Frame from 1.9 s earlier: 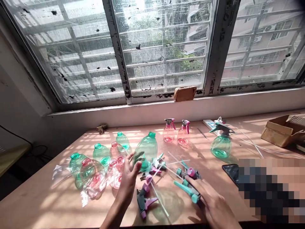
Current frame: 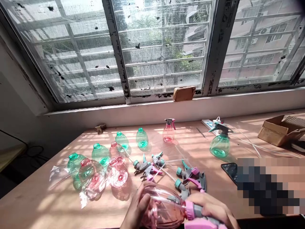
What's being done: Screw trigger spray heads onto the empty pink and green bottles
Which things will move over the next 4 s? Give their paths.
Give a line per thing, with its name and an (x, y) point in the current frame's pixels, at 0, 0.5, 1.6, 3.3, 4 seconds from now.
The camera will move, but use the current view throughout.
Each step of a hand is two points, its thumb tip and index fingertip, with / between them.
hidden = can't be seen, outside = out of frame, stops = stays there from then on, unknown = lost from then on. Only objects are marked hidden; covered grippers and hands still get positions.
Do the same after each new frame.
translucent pink bottle: (162, 207) (132, 171) (146, 142) (147, 140) (147, 140)
pink and grey spray head: (204, 192) (206, 188) (192, 187) stops
translucent pink bottle: (169, 134) (169, 134) (168, 134) (167, 203) (155, 207)
pink and grey spray head: (170, 122) (170, 122) (170, 122) (205, 197) (194, 202)
left hand: (148, 199)/(154, 186) (121, 174)/(124, 164) (148, 144)/(144, 140) unknown

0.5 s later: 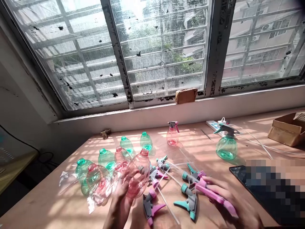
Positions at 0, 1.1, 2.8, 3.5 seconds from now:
translucent pink bottle: (137, 175) (150, 146) (151, 144) (151, 144)
pink and grey spray head: (212, 193) (197, 191) stops
translucent pink bottle: (173, 137) (172, 137) (173, 208) (161, 212)
pink and grey spray head: (173, 125) (173, 125) (212, 202) (200, 207)
left hand: (126, 178)/(129, 168) (153, 147)/(148, 143) unknown
right hand: (211, 200)/(198, 188) (173, 130)/(172, 124) (202, 184)/(202, 205) (193, 191)/(191, 210)

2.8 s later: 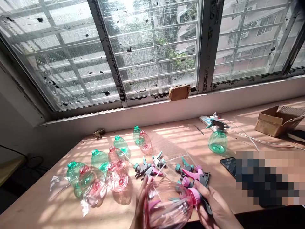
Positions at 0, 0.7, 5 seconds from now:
translucent pink bottle: (167, 205) (155, 210) (137, 146)
pink and grey spray head: (202, 196) (192, 202) hidden
translucent green bottle: (218, 142) (218, 142) (174, 183)
teal and grey spray head: (217, 125) (217, 125) (198, 195)
right hand: (194, 179)/(195, 199) (185, 187)/(184, 205) (191, 179)/(181, 182)

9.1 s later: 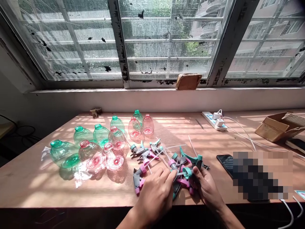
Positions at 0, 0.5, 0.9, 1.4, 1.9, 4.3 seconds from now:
teal and grey spray head: (176, 190) (176, 190) (176, 190) (176, 190) (173, 166) (173, 169)
pink and grey spray head: (188, 183) (188, 183) (188, 183) (188, 180) (184, 166) (189, 165)
translucent green bottle: (65, 155) (65, 155) (65, 155) (65, 155) (65, 155) (87, 172)
teal and grey spray head: (193, 172) (194, 173) (190, 164) (187, 169) (188, 166) (216, 168)
pink and grey spray head: (138, 178) (138, 178) (138, 178) (138, 178) (145, 160) (134, 171)
teal and grey spray head: (181, 158) (181, 158) (181, 158) (181, 158) (185, 154) (186, 150)
left hand: (171, 182)/(178, 173) (170, 179)/(178, 176) (165, 167)/(168, 159) (168, 198)/(169, 173) (169, 177)/(168, 158) (89, 181)/(70, 156)
right hand: (193, 166)/(187, 171) (189, 174)/(186, 172) (191, 165)/(188, 162) (186, 167)/(183, 156) (182, 166)/(182, 154) (218, 165)/(216, 159)

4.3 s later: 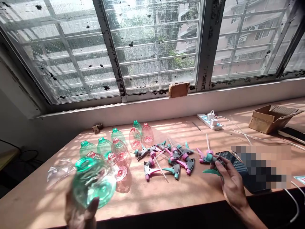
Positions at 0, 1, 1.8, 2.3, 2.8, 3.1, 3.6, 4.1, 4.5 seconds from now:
translucent green bottle: (94, 183) (152, 176) (159, 180) (160, 180) (161, 180) (165, 179) (166, 183) (165, 184) (165, 186)
teal and grey spray head: (214, 163) (210, 169) (185, 176) (187, 178) (189, 176) (190, 174) (192, 175) (192, 179) (192, 177)
left hand: (97, 188)/(79, 169) (151, 185)/(145, 165) (154, 187)/(150, 165) (145, 183)/(147, 165) (145, 183)/(148, 166) (154, 196)/(150, 166) (147, 189)/(152, 168) (158, 203)/(156, 172) (153, 200)/(154, 168)
right hand: (215, 161)/(214, 156) (210, 164)/(206, 162) (186, 180)/(182, 174) (190, 179)/(183, 173) (189, 181)/(184, 174) (192, 171)/(184, 170) (194, 176)/(188, 171) (191, 173)/(189, 181) (192, 177)/(186, 172)

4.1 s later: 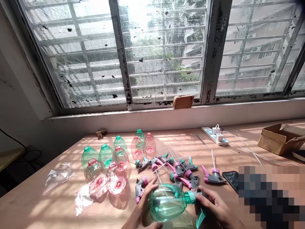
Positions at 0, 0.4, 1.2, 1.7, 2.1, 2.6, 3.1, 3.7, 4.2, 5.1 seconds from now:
teal and grey spray head: (198, 200) (197, 198) (197, 199) (198, 198) (198, 200) (198, 196) (201, 218) (198, 199) stops
left hand: (159, 225)/(157, 187) (153, 220)/(156, 182) (162, 224)/(153, 178) (149, 199)/(154, 182) (150, 206)/(152, 181) (153, 216)/(153, 181) unknown
right hand: (197, 193)/(193, 201) (198, 198)/(190, 191) (194, 200)/(190, 190) (193, 205)/(190, 192) (192, 205)/(190, 194) (193, 201)/(189, 190) (199, 217)/(190, 206) (190, 201)/(187, 196) (191, 196)/(192, 200) (194, 197)/(185, 193)

